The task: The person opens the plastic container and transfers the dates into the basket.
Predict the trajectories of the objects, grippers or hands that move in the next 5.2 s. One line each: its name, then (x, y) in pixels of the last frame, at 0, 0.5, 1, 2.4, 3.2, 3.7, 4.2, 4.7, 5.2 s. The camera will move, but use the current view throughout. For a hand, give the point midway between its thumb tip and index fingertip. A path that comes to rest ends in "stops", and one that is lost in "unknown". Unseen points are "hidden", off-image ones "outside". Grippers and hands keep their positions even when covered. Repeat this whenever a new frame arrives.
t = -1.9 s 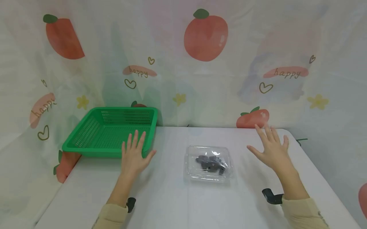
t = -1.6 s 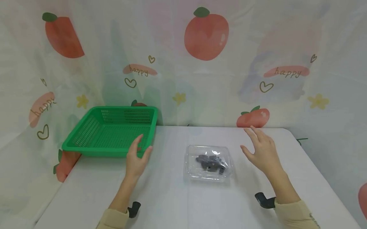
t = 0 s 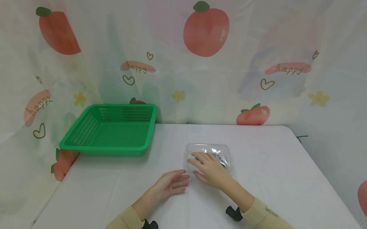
clear plastic clamshell container: (208, 161) (208, 161) (208, 161) (209, 160) (209, 160) (210, 159) (209, 157) (208, 153) (208, 151)
right hand: (197, 165) (195, 168) (194, 169) (194, 170) (197, 170) (196, 161) (202, 141) (208, 122) (207, 117)

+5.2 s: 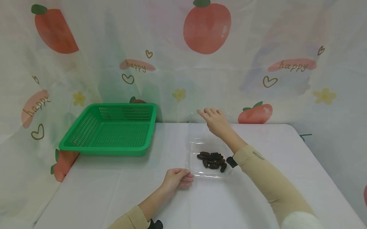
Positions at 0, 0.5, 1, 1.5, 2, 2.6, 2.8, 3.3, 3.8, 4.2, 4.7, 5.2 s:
left hand: (197, 171) (197, 171) (197, 171) (197, 171) (197, 171) (197, 172) (197, 171) (197, 172) (197, 171) (194, 167) (201, 152) (209, 154)
right hand: (209, 116) (207, 120) (206, 124) (206, 121) (220, 117) (243, 136) (244, 146) (240, 155) stops

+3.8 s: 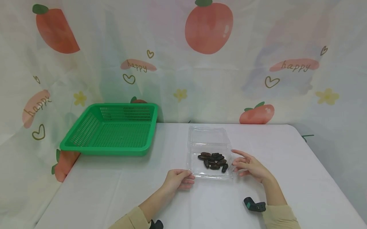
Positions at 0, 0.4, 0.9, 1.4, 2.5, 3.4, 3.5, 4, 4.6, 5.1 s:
dark brown date: (205, 155) (205, 155) (205, 155) (205, 155) (206, 155) (205, 153) (205, 151) (191, 138) (162, 128) (147, 127)
left hand: (198, 172) (195, 168) (203, 153) (210, 154) (209, 158) (211, 152) (210, 150) (196, 139) (168, 129) (153, 128)

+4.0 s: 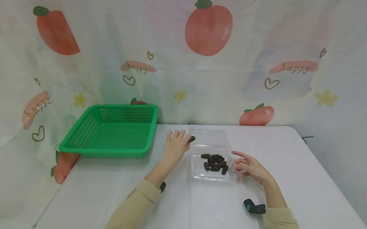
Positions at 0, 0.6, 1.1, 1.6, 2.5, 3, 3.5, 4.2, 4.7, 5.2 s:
dark brown date: (191, 139) (162, 129) (147, 128) (143, 130) (144, 135) (143, 141) stops
left hand: (196, 140) (168, 131) (153, 130) (149, 130) (150, 133) (150, 133) (157, 124) (192, 139) (208, 155) (215, 161)

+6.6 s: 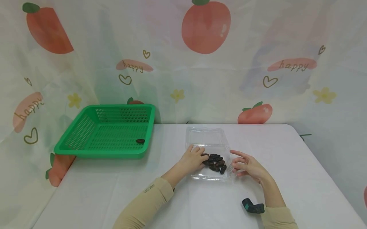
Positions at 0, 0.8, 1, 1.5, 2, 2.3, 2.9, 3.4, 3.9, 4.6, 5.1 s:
dark brown date: (206, 162) (194, 141) (183, 135) (156, 127) (137, 127) (136, 129) (133, 132) (132, 134) (130, 137) (126, 140) (126, 140)
left hand: (212, 161) (198, 142) (188, 136) (162, 128) (145, 127) (142, 128) (139, 131) (138, 133) (139, 131) (160, 126) (182, 133)

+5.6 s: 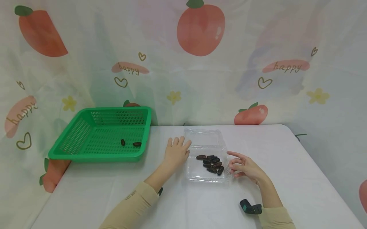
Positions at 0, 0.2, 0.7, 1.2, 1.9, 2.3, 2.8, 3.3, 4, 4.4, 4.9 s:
dark brown date: (201, 157) (201, 157) (201, 157) (202, 157) (202, 158) (203, 158) (203, 158) (203, 157) (204, 151) (194, 143) (171, 132)
left hand: (196, 146) (200, 151) (205, 157) (205, 159) (206, 158) (208, 159) (209, 159) (207, 158) (208, 153) (198, 145) (175, 134)

